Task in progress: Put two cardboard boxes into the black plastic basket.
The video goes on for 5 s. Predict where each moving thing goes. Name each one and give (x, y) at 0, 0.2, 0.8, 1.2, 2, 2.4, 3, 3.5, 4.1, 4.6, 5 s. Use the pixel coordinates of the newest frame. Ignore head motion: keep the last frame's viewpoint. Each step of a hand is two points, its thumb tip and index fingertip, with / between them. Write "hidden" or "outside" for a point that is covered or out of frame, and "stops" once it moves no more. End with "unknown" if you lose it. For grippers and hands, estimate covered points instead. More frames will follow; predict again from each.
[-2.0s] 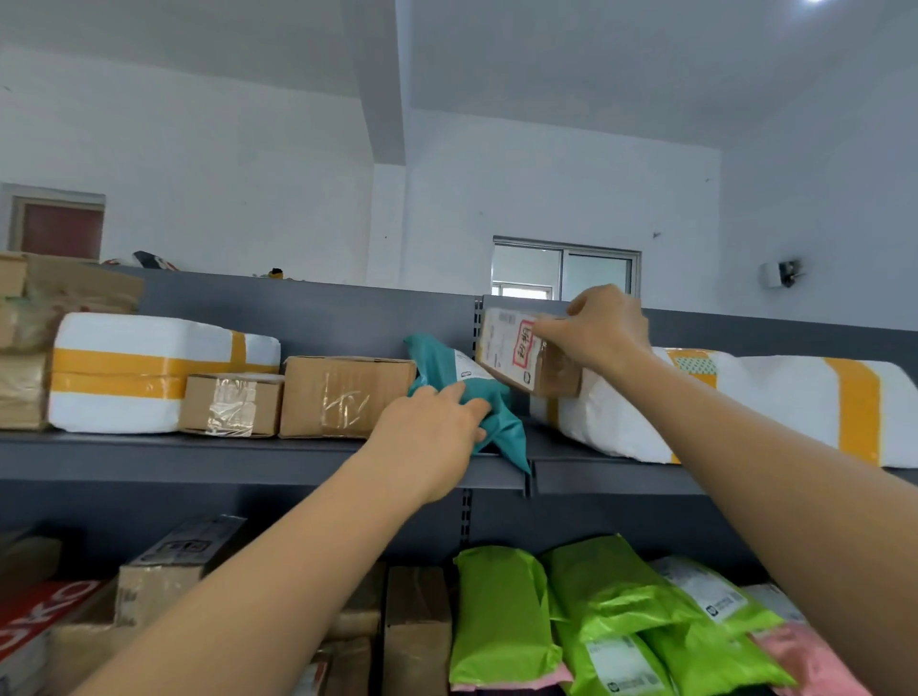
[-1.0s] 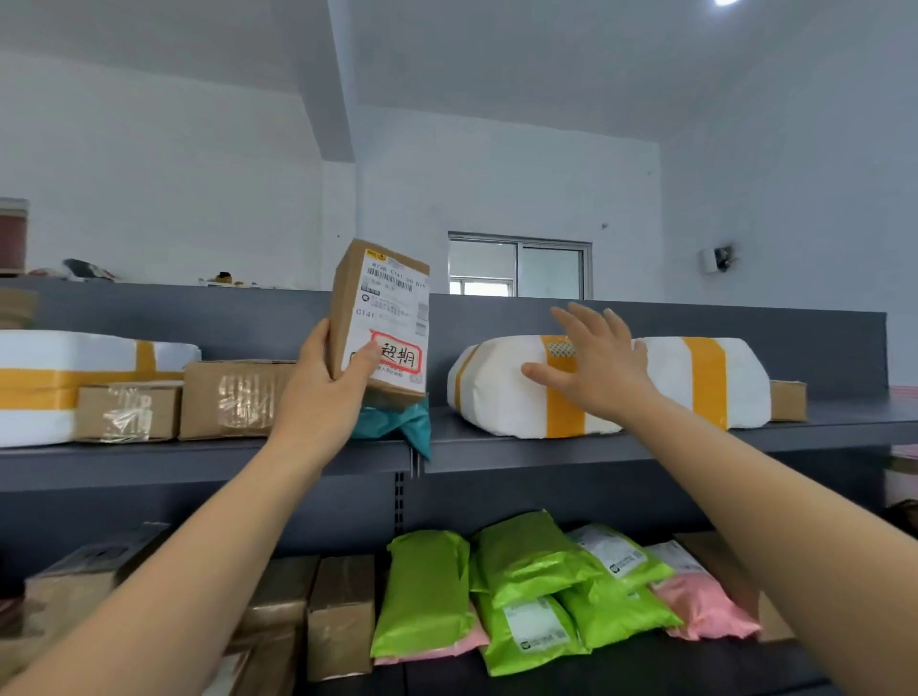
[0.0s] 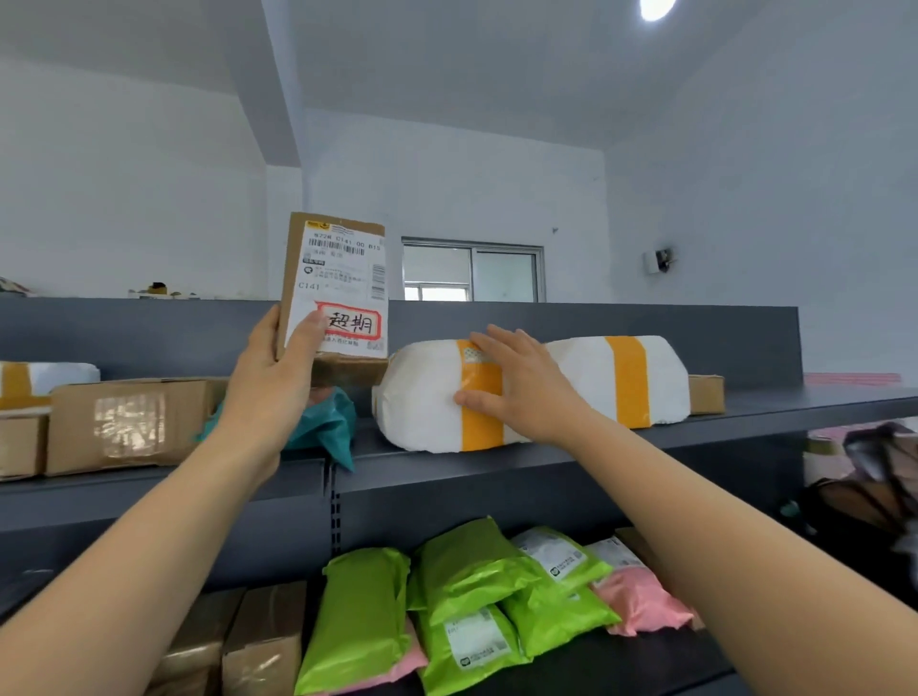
tall cardboard box with red-stamped label: (336, 299) (398, 293) (462, 275) (522, 270) (560, 274) (575, 272) (605, 286) (618, 300) (694, 314) (798, 360) (871, 561)
small cardboard box with red-stamped label: (706, 393) (706, 393) (706, 393) (706, 393) (706, 393) (706, 393) (706, 393) (688, 387) (769, 353) (892, 389) outside
white foam box with yellow tape: (624, 380) (624, 380) (593, 377) (602, 368) (610, 366) (605, 360) (584, 386) (594, 386) stops
left hand: (315, 309)/(309, 294) (378, 298)/(378, 293) (440, 278)/(430, 273) (500, 279)/(494, 268) (541, 284)/(530, 267) (561, 280)/(547, 280) (608, 292)/(571, 292) (616, 307)/(584, 301) (690, 323)/(655, 310) (782, 378)/(764, 355) (860, 582)/(803, 536)
right hand: (456, 390)/(475, 326) (537, 362)/(554, 317) (583, 367)/(605, 327) (600, 391)/(631, 332) (612, 407)/(641, 347) (639, 406)/(649, 347) (645, 368)/(636, 319) (671, 394)/(687, 369) (741, 407)/(803, 346) (866, 427)/outside outside

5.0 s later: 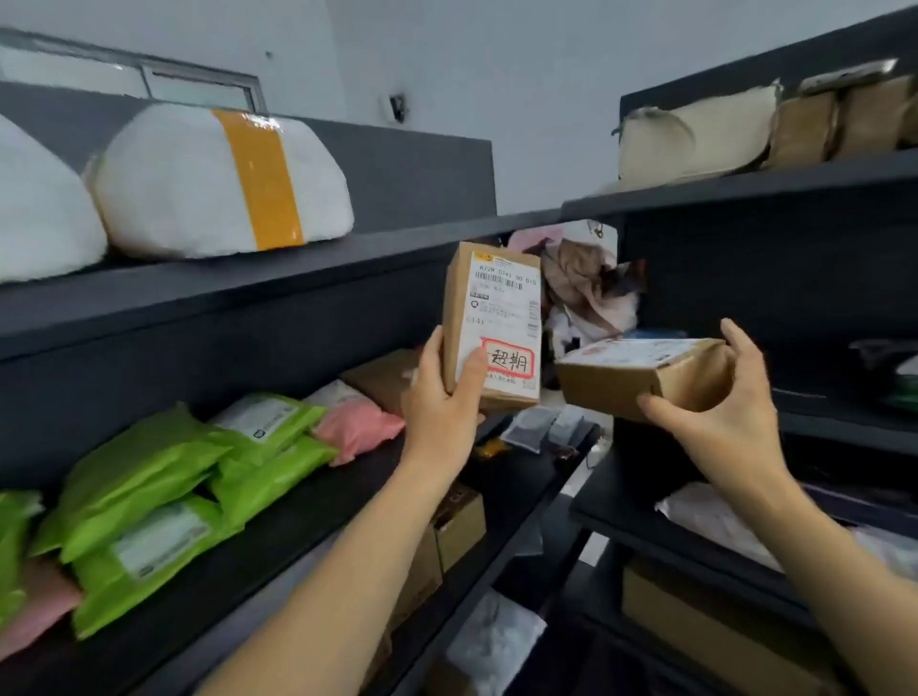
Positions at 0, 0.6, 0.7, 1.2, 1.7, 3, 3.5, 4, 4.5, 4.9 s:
tall cardboard box with red-stamped label: (493, 324) (885, 626) outside outside outside outside outside outside outside hidden
small cardboard box with red-stamped label: (643, 376) outside outside outside outside outside outside outside outside hidden
left hand: (483, 343)/(451, 319) (852, 632)/(803, 586) outside/(912, 641) outside outside outside outside outside outside outside
right hand: (637, 396)/(711, 313) outside outside outside outside outside outside outside outside outside/(729, 622)

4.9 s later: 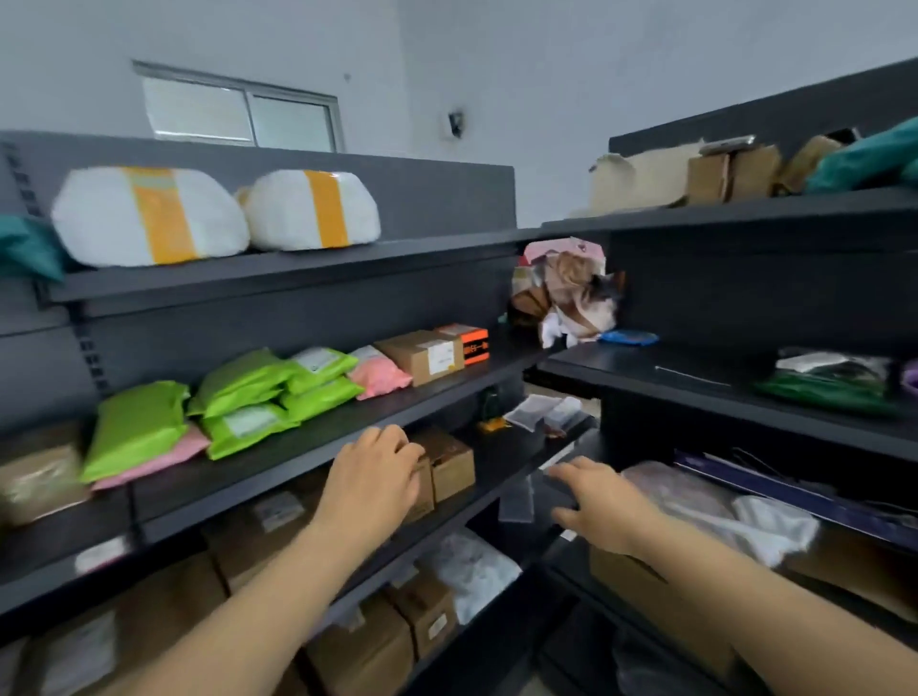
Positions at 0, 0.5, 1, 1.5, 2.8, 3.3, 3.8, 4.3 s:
orange and black box: (465, 342) (465, 342) (465, 342) (465, 342) (479, 330) stops
left hand: (404, 503)/(407, 476) (303, 462)/(307, 426) (397, 377)/(392, 357) (426, 351)/(411, 329) (419, 357)/(407, 351) (422, 354)/(409, 346) (422, 357)/(408, 349) (427, 355)/(412, 338)
right hand: (547, 506)/(541, 460) (445, 459)/(446, 424) (469, 373)/(468, 351) (467, 341)/(476, 326) (495, 317)/(500, 325) (481, 333)/(492, 324) (479, 332)/(490, 324) (451, 354)/(439, 325)

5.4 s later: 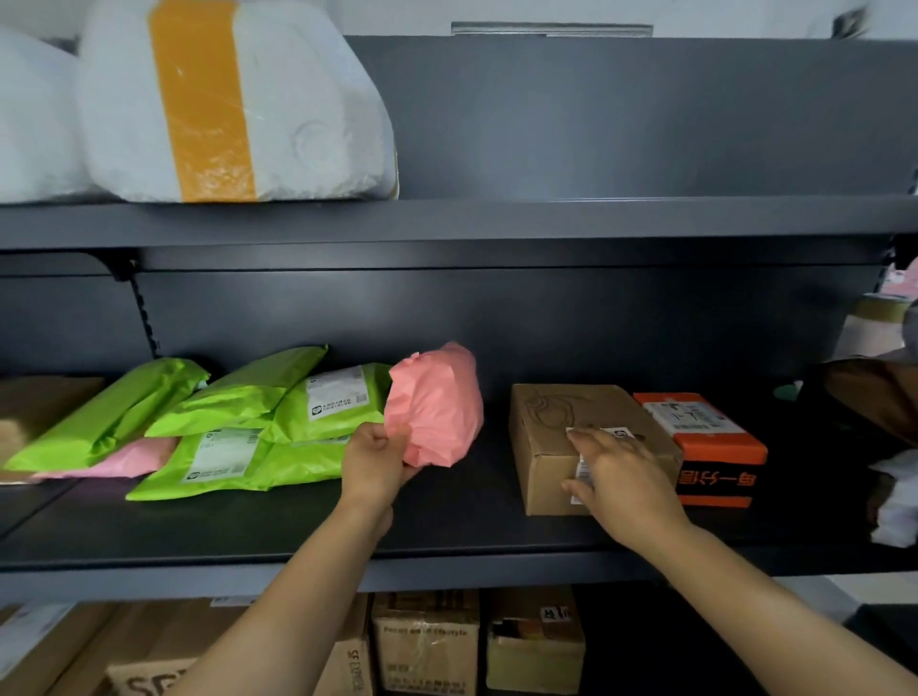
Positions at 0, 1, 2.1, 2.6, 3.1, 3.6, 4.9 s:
crumpled pink mailer bag: (435, 405) (460, 459) stops
large green mailer bag: (241, 392) (251, 380) (229, 350) (171, 337) (172, 365) (158, 386) (439, 398)
small green mailer bag: (330, 400) (319, 396) (365, 367) (284, 399) (285, 411) (285, 411) (362, 407)
left hand: (402, 428)/(401, 437) (237, 443)/(228, 392) (181, 393)/(175, 408) (132, 377)/(128, 402) (109, 425)/(116, 425) (114, 414)/(135, 404) (345, 444)/(350, 400)
right hand: (557, 471)/(562, 415) (320, 446)/(339, 378) (416, 397)/(400, 421) (292, 465)/(307, 405) (256, 458)/(277, 434) (212, 395)/(260, 344) (455, 404)/(494, 387)

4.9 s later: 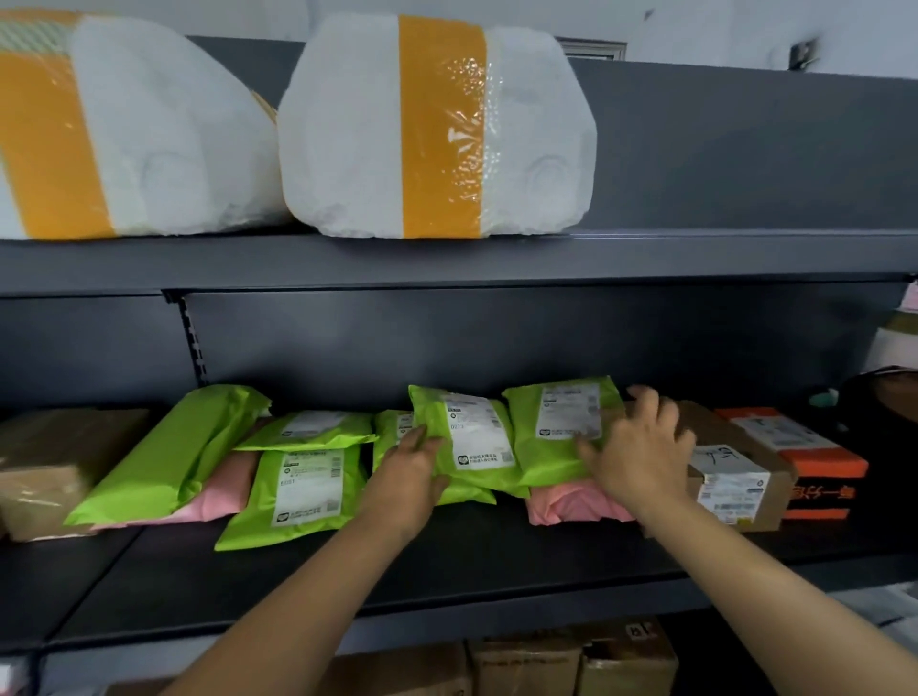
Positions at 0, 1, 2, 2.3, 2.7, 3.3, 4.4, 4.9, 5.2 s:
large green mailer bag: (564, 426) (479, 428) stops
flat green mailer bag: (308, 429) (295, 431) (318, 452) (363, 458) stops
long green mailer bag: (172, 452) (188, 433) (216, 397) (189, 409) (261, 448) (313, 462) (282, 461) stops
narrow green mailer bag: hidden hidden (128, 505) (128, 505) (128, 505) (123, 434) (147, 400) (112, 417) (143, 445)
left hand: (447, 474)/(443, 427) (208, 466)/(198, 426) (174, 410)/(152, 373) (143, 414)/(130, 385) (220, 450)/(220, 408) (225, 491)/(226, 393) (145, 436)/(129, 419) (82, 424)/(98, 410) (119, 423)/(140, 413)
right hand: (574, 431)/(604, 411) (351, 445)/(337, 427) (295, 480)/(302, 424) (287, 539)/(307, 481) (364, 423)/(374, 406) (309, 515)/(330, 458) (302, 507)/(328, 455) (261, 445)/(304, 385) (211, 439)/(262, 363)

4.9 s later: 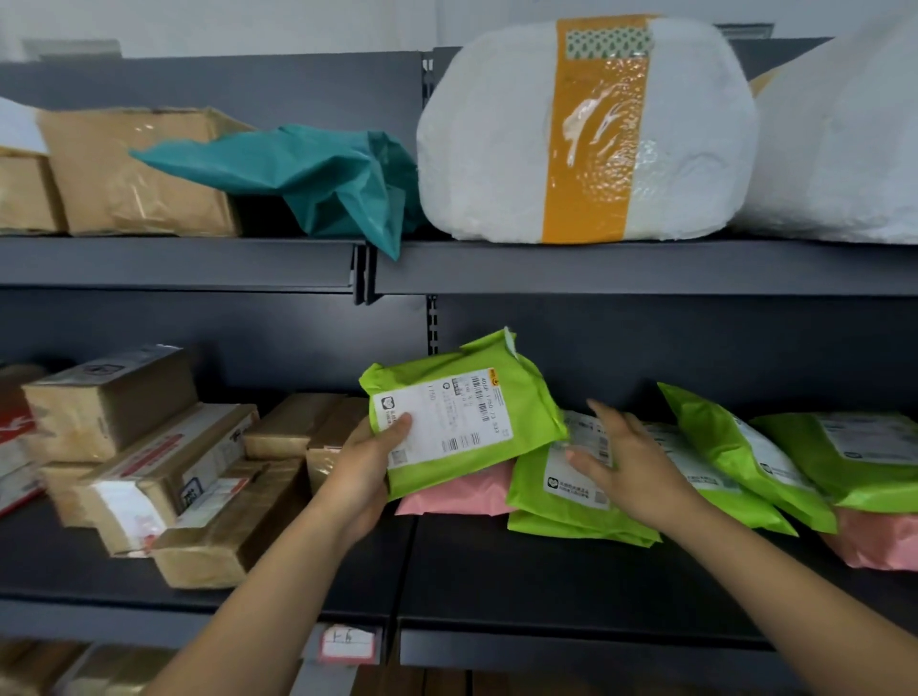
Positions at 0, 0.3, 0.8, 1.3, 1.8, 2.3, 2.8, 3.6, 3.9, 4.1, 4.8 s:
flat pink mailer bag: (462, 492) (462, 492) (472, 461) (465, 442) (477, 473) (450, 475) stops
narrow green mailer bag: (462, 412) (506, 442) (603, 422) (616, 428) (635, 440) (624, 484) (646, 506) (629, 425) (619, 426) stops
small taped cardboard box: (337, 438) (337, 438) (337, 438) (337, 438) (337, 438) (337, 438) (337, 438) (337, 438) (337, 438) (337, 438) (352, 453)
left hand: (413, 414)/(421, 401) (443, 416)/(453, 407) (468, 502)/(455, 447) (448, 475)/(450, 451) (452, 501)/(440, 447) (238, 498)/(243, 475) (269, 519)/(268, 506) (352, 487)/(351, 475) (373, 482)/(359, 475) (330, 471)/(325, 457) (251, 499)/(251, 520)
right hand: (562, 449)/(586, 391) (544, 440)/(569, 367) (612, 437)/(660, 425) (572, 446)/(587, 420) (544, 432)/(554, 399) (351, 470)/(365, 420) (581, 499)/(649, 476) (578, 444)/(604, 400) (525, 410)/(553, 385) (398, 420)/(423, 375) (344, 440)/(379, 420)

